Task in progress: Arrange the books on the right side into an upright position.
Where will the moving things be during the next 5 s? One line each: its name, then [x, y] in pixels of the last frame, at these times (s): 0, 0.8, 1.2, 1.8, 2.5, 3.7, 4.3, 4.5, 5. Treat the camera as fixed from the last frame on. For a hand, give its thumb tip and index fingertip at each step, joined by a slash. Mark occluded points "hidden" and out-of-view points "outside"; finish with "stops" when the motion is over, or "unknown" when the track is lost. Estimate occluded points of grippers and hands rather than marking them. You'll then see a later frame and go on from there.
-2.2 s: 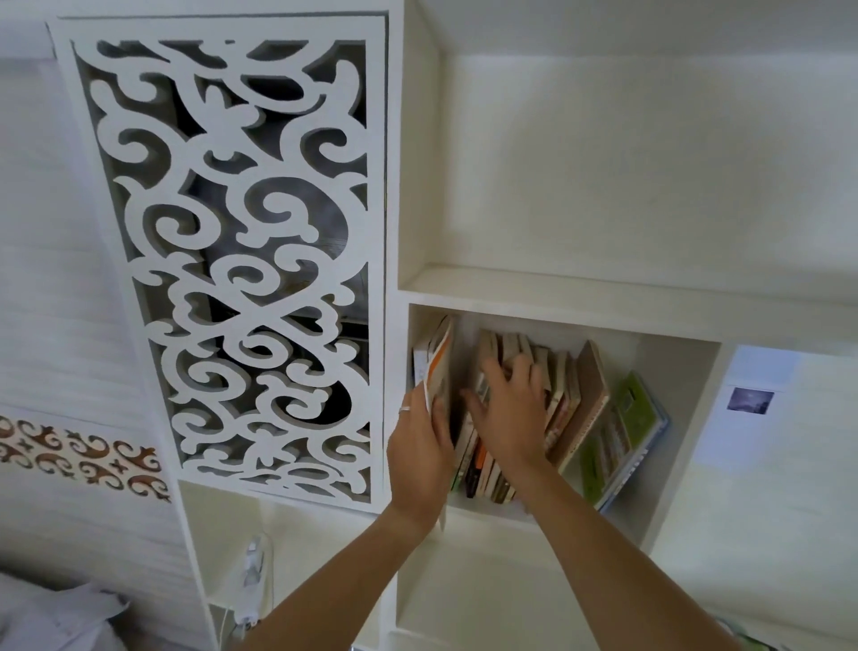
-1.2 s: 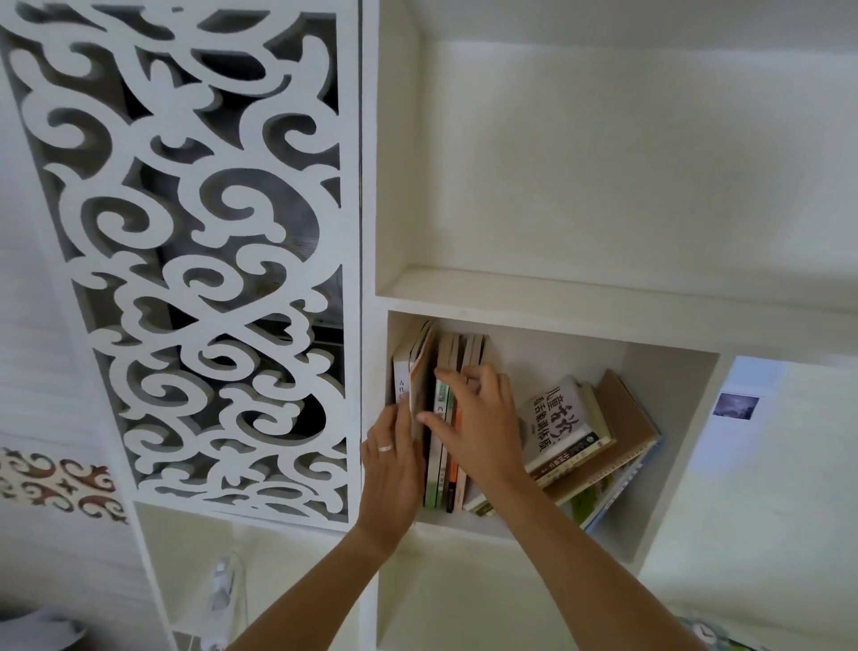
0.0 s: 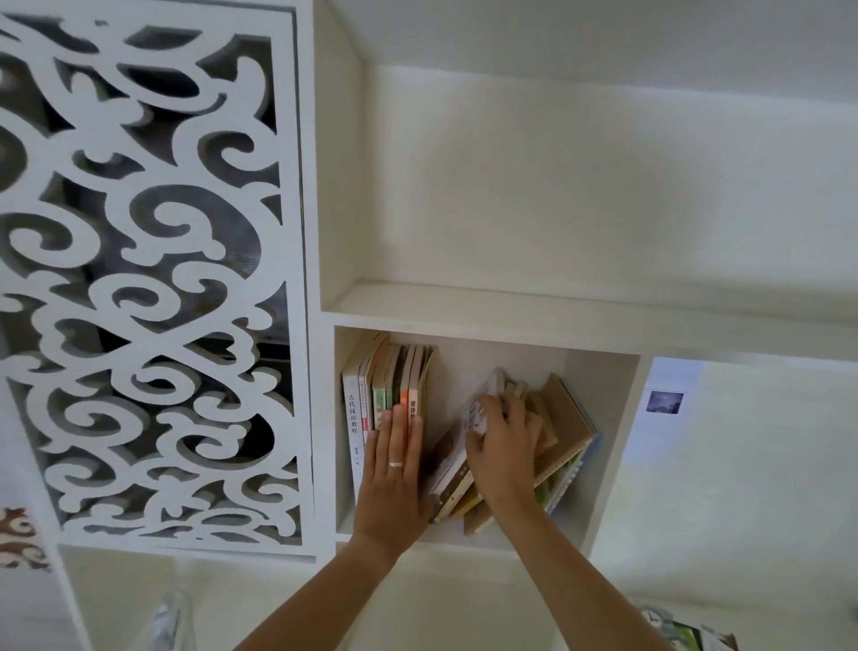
thin brown notebook: [560, 432] [560, 432] [560, 432] [560, 432] [494, 457] [456, 418] [447, 423] [447, 441] [445, 428]
thin yellow books: [536, 432] [536, 432] [536, 432] [481, 444] [444, 431] stops
book with black spine: [463, 456] [426, 430] [428, 430] [427, 436] [428, 438] [423, 434] [422, 441] stops
book with orange spine: [405, 396] [401, 360] [401, 359] [406, 361] hidden hidden hidden hidden hidden
book with green and white spine: [381, 400] [383, 361] [382, 363] [382, 368] hidden hidden hidden hidden hidden
book with pale pink spine: [416, 400] [413, 361] [412, 358] [416, 365] hidden hidden hidden hidden hidden
left hand: [434, 486]/[410, 422] [425, 424]/[403, 383] [434, 427]/[421, 378] [442, 432]/[431, 387] [447, 433]/[427, 387] [437, 429]/[416, 373] [421, 443]/[407, 381] [409, 437]/[409, 383] [400, 447]/[404, 383]
right hand: [470, 433]/[480, 400] [419, 414]/[409, 386] [437, 431]/[430, 389] [514, 402]/[531, 403] [532, 432]/[541, 408] [444, 449]/[451, 454] [448, 457]/[451, 474] [446, 460]/[451, 475] [435, 467]/[450, 433]

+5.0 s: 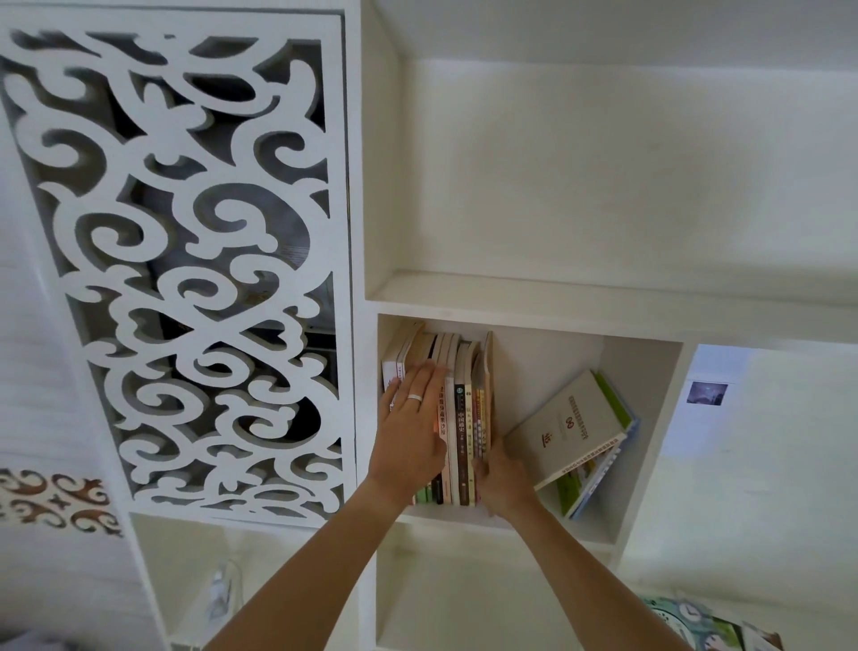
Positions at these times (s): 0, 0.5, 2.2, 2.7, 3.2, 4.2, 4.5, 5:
thin brown notebook: [488, 409] [501, 404] [581, 428] [487, 415] [431, 404] [409, 389] [412, 382] [419, 391]
cream book with red title: [568, 430] [568, 430] [568, 430] [568, 430] [568, 430] [568, 430] [568, 430] [604, 411]
thin yellow books: [480, 423] [480, 423] [480, 423] [480, 423] [480, 423] [480, 423] [480, 423] [577, 410]
book with black spine: [461, 430] [465, 424] [537, 453] [537, 453] [537, 453] [537, 453] [537, 453] [563, 435]
book with green and white spine: hidden hidden [475, 433] [488, 417] [488, 417] [488, 417] [488, 417] [480, 425]
book with pale pink spine: hidden hidden [533, 438] [533, 438] [533, 438] [533, 438] [533, 438] [551, 425]
left hand: [438, 430]/[442, 369] [453, 427]/[453, 373] [515, 423]/[530, 430] [467, 418]/[499, 414] [468, 458]/[457, 409] [405, 412]/[403, 384] [431, 415]/[435, 399] [522, 462]/[488, 420]
right hand: [471, 452]/[486, 419] [488, 449]/[487, 446] [500, 481]/[546, 446] [436, 476]/[477, 430] [410, 512]/[438, 464] [402, 447]/[404, 444] [434, 452]/[437, 440] [551, 433]/[589, 424]

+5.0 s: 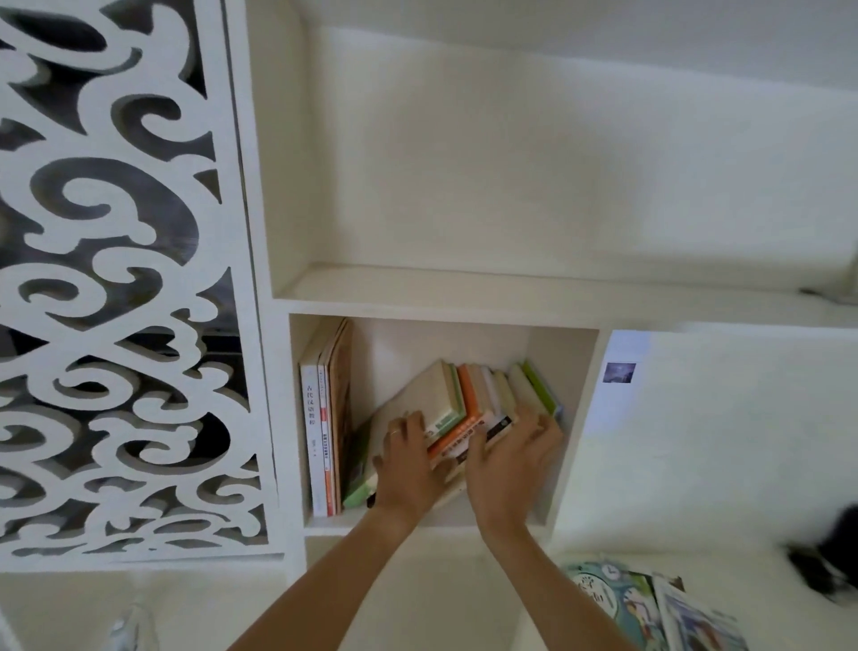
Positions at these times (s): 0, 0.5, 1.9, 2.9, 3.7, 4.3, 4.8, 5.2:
cream book with red title: [531, 403] [521, 412] [423, 410] [418, 416] [438, 410] [441, 407] [427, 377] [429, 402]
thin yellow books: [507, 400] [503, 406] [411, 418] [406, 428] hidden hidden hidden [415, 391]
book with black spine: [493, 430] [477, 437] [396, 409] [391, 416] [399, 359] [400, 355] [392, 396] [391, 391]
book with orange spine: [461, 424] [455, 420] [368, 398] [363, 372] [363, 416] stops
book with green and white spine: [409, 427] [406, 422] [353, 397] [347, 381] [342, 428] stops
book with pale pink spine: [480, 421] [470, 423] [380, 400] [376, 370] [377, 394] [377, 401] stops
left hand: [456, 457]/[420, 418] [437, 441]/[415, 414] [375, 435]/[337, 394] [395, 415]/[402, 375] [410, 406]/[403, 371] [413, 410]/[402, 375] [437, 423]/[425, 395] [419, 422]/[416, 398]
right hand: [482, 426]/[518, 414] [444, 453]/[506, 412] [377, 467]/[396, 405] [384, 467]/[410, 396] [424, 445]/[427, 416] [432, 448]/[430, 419] [413, 447]/[421, 439] [411, 462]/[428, 405]

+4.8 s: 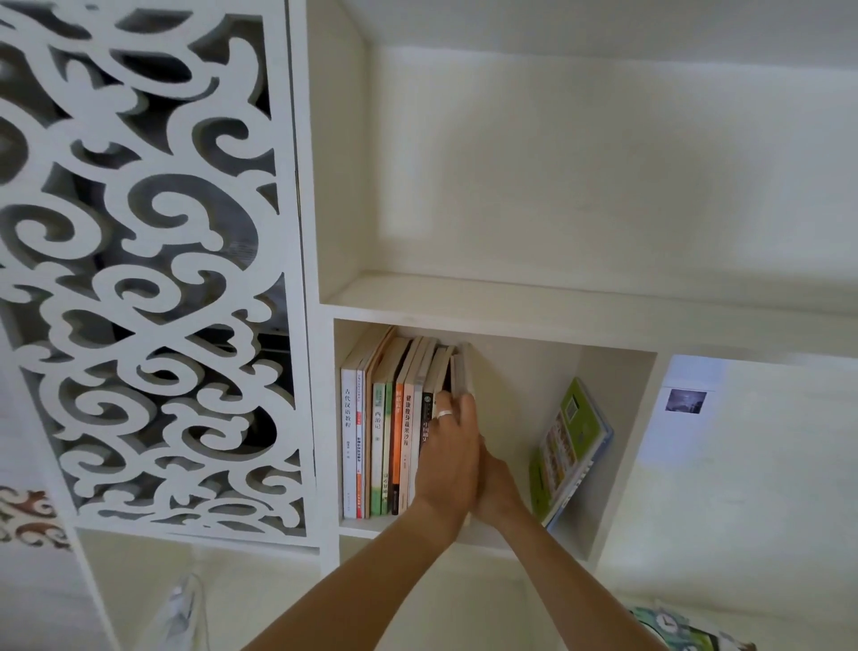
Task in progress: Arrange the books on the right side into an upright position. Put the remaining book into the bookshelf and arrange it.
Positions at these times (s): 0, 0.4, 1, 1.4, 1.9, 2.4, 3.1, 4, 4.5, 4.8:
cream book with red title: [466, 389] [467, 415] [460, 411] [450, 389] [445, 411] [449, 394] [435, 375] [437, 397] stops
thin green book: [568, 450] [568, 450] [568, 450] [568, 450] [568, 450] [568, 450] [568, 450] [567, 446] [517, 431] [470, 422]
thin blue and white book: [579, 481] [579, 481] [579, 481] [579, 481] [579, 481] [579, 481] [579, 481] [584, 470] [522, 441] [476, 423]
thin yellow books: hidden [449, 411] [422, 474] [375, 543] [402, 546] [455, 430] [444, 397] [453, 419] stops
left hand: [474, 437]/[463, 407] [455, 434]/[453, 410] [452, 447]/[443, 439] [440, 468]/[435, 463] [468, 480]/[459, 474] [471, 442]/[448, 426] [454, 424]/[437, 416] [453, 422]/[437, 420] [450, 432]/[439, 424] [449, 430]/[438, 421]
right hand: [449, 459]/[458, 451] [445, 474]/[467, 417] [441, 486]/[459, 435] [419, 486]/[443, 443] [455, 496]/[451, 500] [431, 502]/[433, 459] [441, 473]/[465, 414] [539, 510]/[572, 517] [508, 481]/[519, 457] [457, 466]/[464, 441]

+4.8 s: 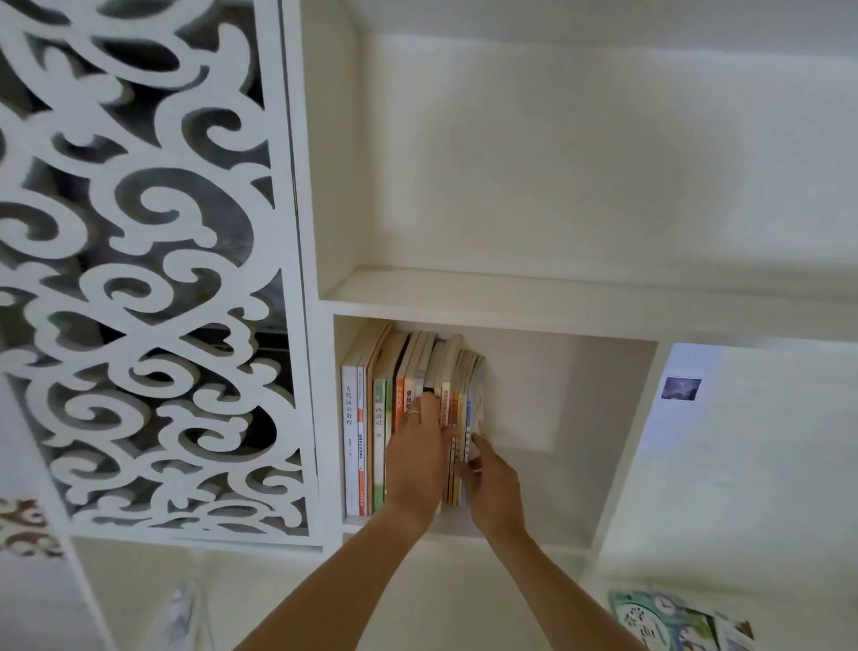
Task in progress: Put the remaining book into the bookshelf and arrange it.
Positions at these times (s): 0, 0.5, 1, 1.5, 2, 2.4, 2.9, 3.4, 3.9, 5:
thin green book: [471, 416] [472, 412] [473, 395] [473, 411] [473, 461] [482, 418] [470, 430] [470, 420] [466, 422] [471, 403]
thin yellow books: [460, 416] [460, 416] [460, 416] [460, 416] [460, 416] [460, 416] [460, 416] [460, 416] [460, 416] [467, 399]
left hand: [451, 424]/[440, 416] [462, 450]/[464, 403] [477, 423]/[466, 409] [486, 458]/[468, 409] [488, 499]/[479, 509] [467, 474]/[468, 432] [484, 495]/[466, 466] [482, 499]/[479, 501] [455, 493]/[459, 488] [457, 409]/[448, 404]
right hand: [459, 460]/[465, 434] [471, 461]/[474, 432] [471, 461]/[474, 432] [496, 466]/[475, 453] [489, 446]/[470, 451] [501, 435]/[468, 449] [467, 443]/[462, 441] [463, 440]/[463, 433] [455, 468]/[467, 443] [447, 438]/[479, 386]

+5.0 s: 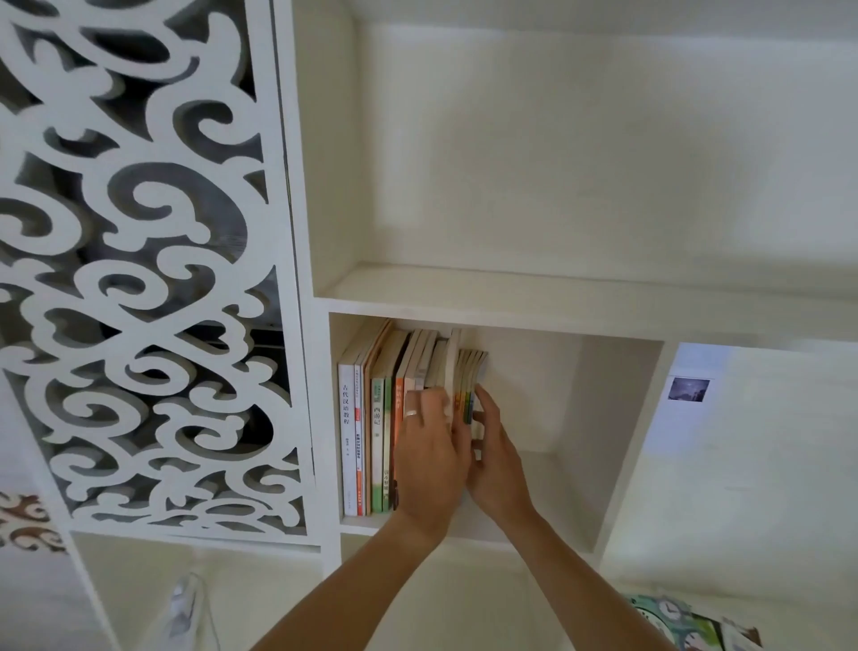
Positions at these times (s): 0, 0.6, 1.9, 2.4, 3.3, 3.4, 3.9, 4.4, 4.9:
cream book with red title: [452, 383] [436, 417] [389, 435] [395, 429] [391, 429] [387, 426] [390, 426] [451, 440] [441, 409]
thin green book: [471, 403] [467, 409] [464, 383] [463, 380] [466, 376] [465, 380] [461, 399] [517, 408] [471, 406]
thin blue and white book: [477, 400] [474, 409] [475, 382] [473, 380] [475, 378] [474, 382] [469, 401] [524, 410] [477, 409]
thin yellow books: [461, 400] [439, 421] [421, 505] [419, 515] [429, 485] [431, 445] [434, 413] [497, 420] [463, 404]
book with black spine: [434, 376] [434, 376] [431, 415] [432, 409] [436, 408] [437, 415] [432, 417] [487, 420] [453, 393]
left hand: [456, 409]/[446, 404] [442, 434]/[436, 412] [390, 447]/[382, 416] [397, 447]/[385, 414] [393, 446]/[389, 426] [388, 445]/[377, 421] [399, 452]/[382, 420] [463, 458]/[448, 430] [450, 415]/[427, 405]
right hand: [446, 439]/[479, 386] [433, 438]/[473, 381] [435, 412]/[440, 379] [445, 399]/[440, 374] [436, 413]/[452, 371] [431, 426]/[473, 364] [418, 448]/[472, 415] [463, 451]/[522, 432] [441, 453]/[483, 417]

